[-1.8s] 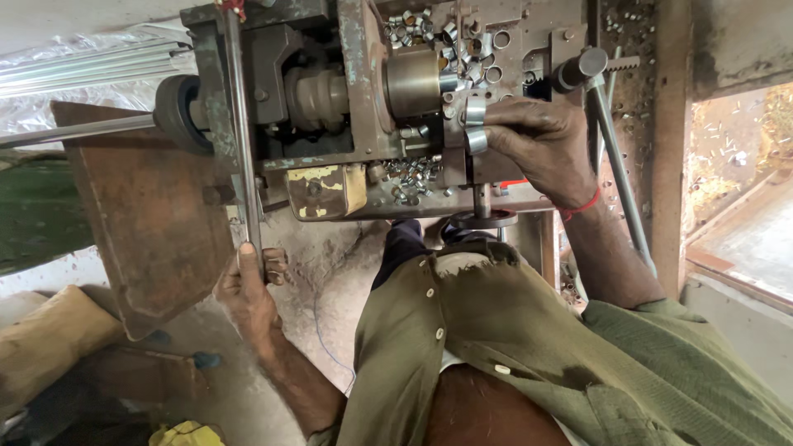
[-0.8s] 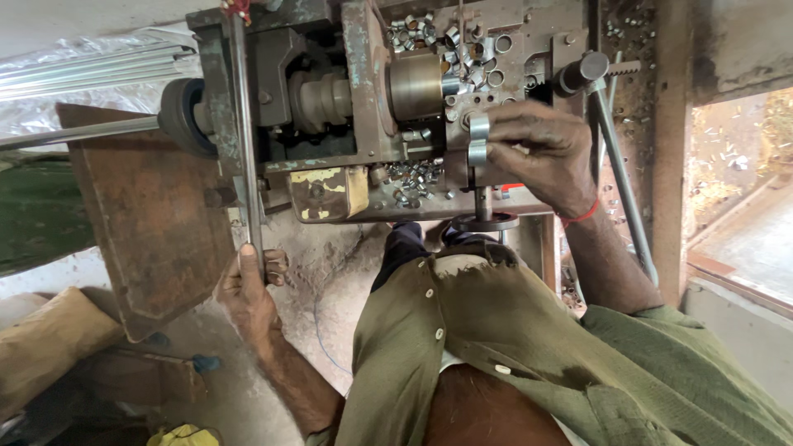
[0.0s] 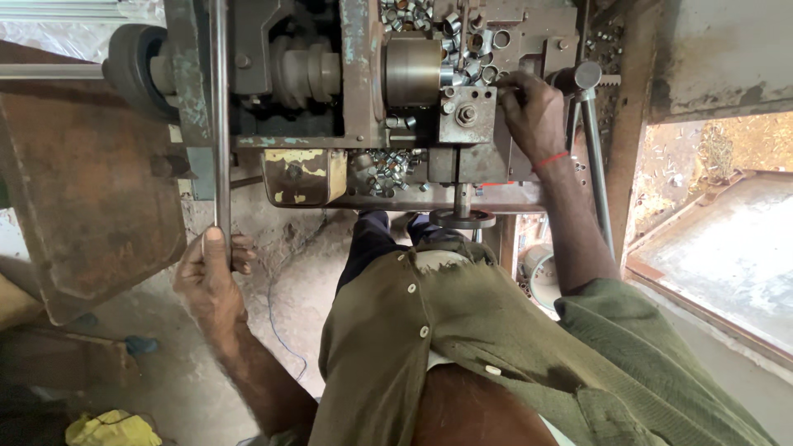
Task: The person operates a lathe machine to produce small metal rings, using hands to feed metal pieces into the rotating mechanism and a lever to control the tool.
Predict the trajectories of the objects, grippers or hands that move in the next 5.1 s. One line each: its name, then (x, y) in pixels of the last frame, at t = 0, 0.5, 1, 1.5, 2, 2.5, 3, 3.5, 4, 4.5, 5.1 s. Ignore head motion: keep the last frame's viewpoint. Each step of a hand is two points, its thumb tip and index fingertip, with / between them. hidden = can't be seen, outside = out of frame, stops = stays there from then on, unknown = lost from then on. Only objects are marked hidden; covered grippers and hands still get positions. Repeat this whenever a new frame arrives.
long steel lever with red pivot: (221, 118) (224, 126) (223, 133) (223, 141) (216, 149) (223, 127) (219, 118) (216, 122) (220, 127) (222, 131) (225, 133)
right hand: (508, 92)/(502, 81) (496, 104)/(529, 39) (489, 67)/(499, 38) (490, 58)/(498, 32) (464, 66)/(470, 34) (470, 81)/(481, 51) (462, 52)/(459, 39) (479, 51)/(481, 50) (470, 88)/(488, 55) (465, 70)/(480, 46) (475, 80)/(473, 52)

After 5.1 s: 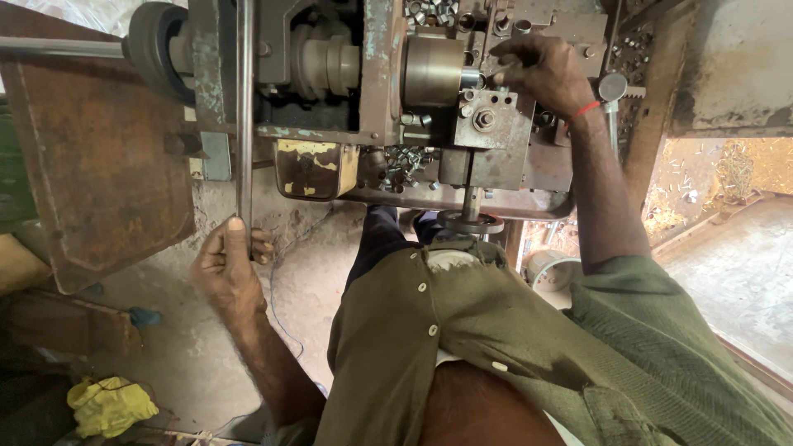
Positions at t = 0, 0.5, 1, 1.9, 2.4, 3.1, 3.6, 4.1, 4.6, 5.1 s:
long steel lever with red pivot: (245, 114) (242, 114) (241, 111) (242, 110) (238, 104) (235, 102) (243, 84) (241, 88) (259, 115) (239, 132)
left hand: (234, 222)/(244, 219) (233, 225)/(246, 223) (232, 226)/(243, 223) (234, 228)/(245, 225) (234, 235)/(247, 239) (231, 235)/(241, 233) (244, 227)/(249, 221) (264, 239)/(261, 224) (281, 249)/(280, 220) (271, 271)/(270, 216)
right hand: (499, 79)/(500, 50) (484, 53)/(494, 38) (519, 39)/(520, 29) (521, 42)/(524, 20) outside/(475, 6) (581, 118)/(555, 103) (516, 125)/(531, 131) (556, 85)/(541, 78) (570, 137)/(561, 118) (391, 173)/(393, 146)

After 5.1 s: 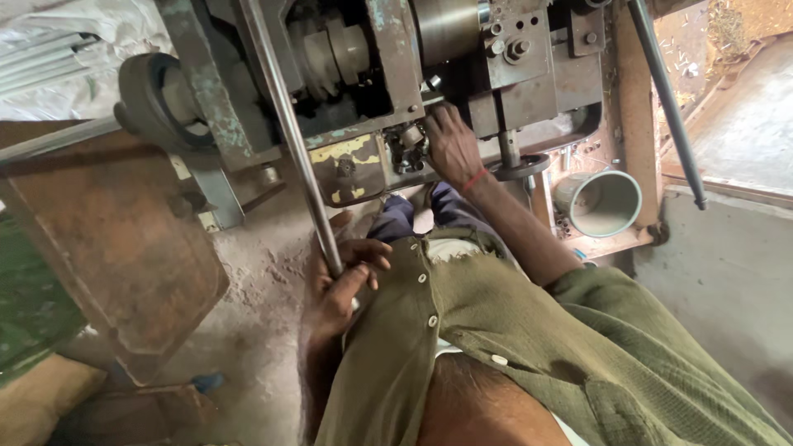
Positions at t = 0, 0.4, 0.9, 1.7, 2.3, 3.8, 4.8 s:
long steel lever with red pivot: (294, 136) (275, 135) (268, 122) (259, 127) (293, 119) (269, 218) (228, 317)
dark round handwheel: (515, 167) (515, 167) (515, 167) (515, 167) (515, 167) hidden (484, 181)
left hand: (361, 264)/(344, 211) (348, 268)/(335, 213) (338, 270)/(331, 212) (335, 273)/(331, 206) (344, 272)/(363, 213) (303, 297)/(290, 291) outside
right hand: (428, 139)/(424, 111) (411, 102)/(406, 83) (402, 79)/(407, 69) (441, 212)/(444, 189) (529, 225)/(543, 215) (462, 184)/(466, 180) (462, 211)/(470, 202)

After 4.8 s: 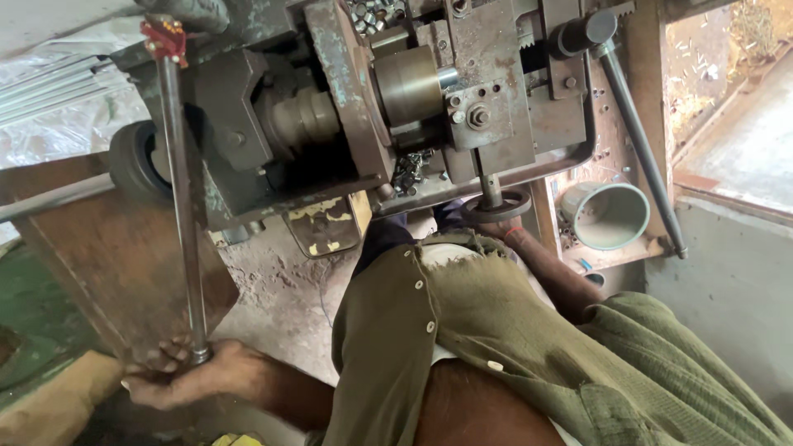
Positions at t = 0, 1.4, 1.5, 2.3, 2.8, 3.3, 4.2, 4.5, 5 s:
long steel lever with red pivot: (183, 204) (207, 99) (209, 94) (214, 82) (213, 84) (213, 83) (217, 82) (219, 89) (224, 90)
dark round handwheel: (496, 206) (509, 251) (509, 255) (512, 255) (514, 251) (513, 251) (512, 253) (507, 261) (504, 259)
left hand: (128, 387)/(142, 363) (50, 247)/(91, 253) (46, 237)/(84, 242) (45, 220)/(84, 222) (43, 219)/(80, 221) (47, 223)/(75, 216) (54, 220)/(86, 222) (53, 223)/(82, 219) (70, 230)/(98, 225)
right hand: (461, 220)/(474, 216) (474, 265)/(469, 259) (478, 275)/(475, 285) (475, 266)/(475, 268) (555, 276)/(516, 265) (565, 275)/(519, 283) (517, 264)/(498, 277) (508, 261)/(504, 263) (509, 276)/(516, 264)

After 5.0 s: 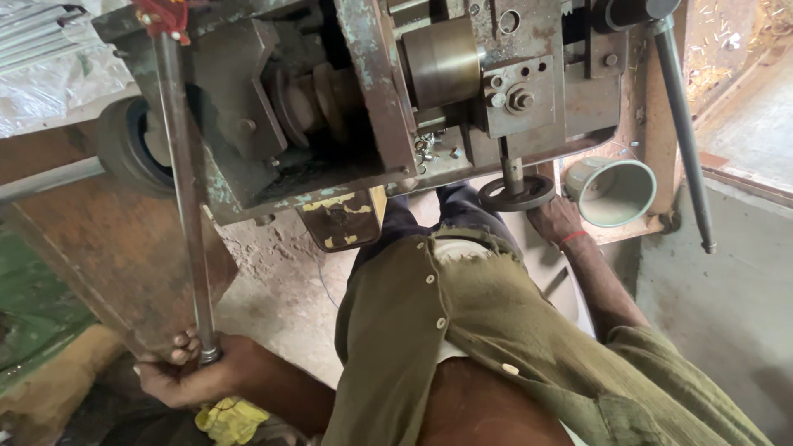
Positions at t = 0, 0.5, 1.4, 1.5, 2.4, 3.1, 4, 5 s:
left hand: (138, 376)/(157, 360) (121, 381)/(143, 364) (116, 382)/(139, 364) (117, 381)/(139, 366) (124, 381)/(142, 364) (128, 379)/(125, 365) (115, 380)/(139, 364) (169, 340)/(132, 370)
right hand: (529, 205)/(531, 190) (503, 225)/(493, 218) (578, 181)/(550, 211) (579, 181)/(550, 212) (488, 213)/(481, 205) (514, 198)/(509, 192) (574, 182)/(542, 210) (519, 198)/(514, 186)

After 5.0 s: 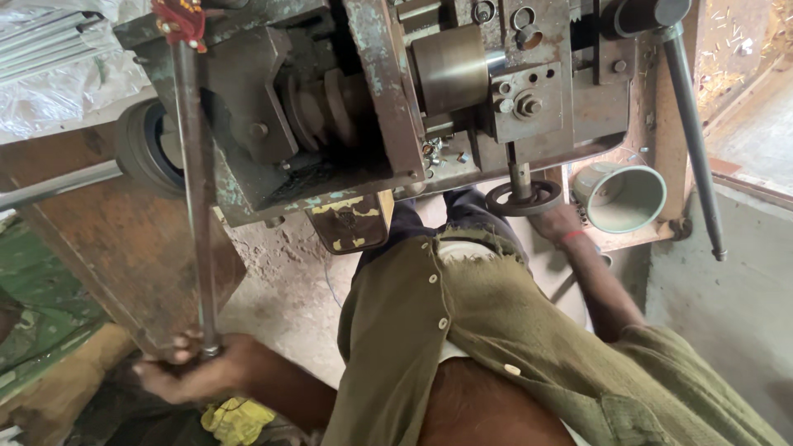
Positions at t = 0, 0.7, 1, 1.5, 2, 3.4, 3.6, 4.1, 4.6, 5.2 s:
left hand: (181, 338)/(146, 366) (128, 374)/(152, 362) (127, 375)/(155, 363) (138, 379)/(144, 356) (168, 356)/(141, 368) (124, 373)/(149, 360) (166, 340)/(134, 363) (164, 354)/(132, 362) (149, 358)/(136, 362) (124, 371)/(149, 360)
right hand: (527, 203)/(522, 191) (542, 201)/(525, 208) (581, 184)/(544, 204) (498, 212)/(503, 202) (500, 210)/(498, 207) (583, 186)/(548, 216) (577, 191)/(544, 219) (536, 224)/(525, 229) (494, 209)/(491, 202) (539, 200)/(526, 212)

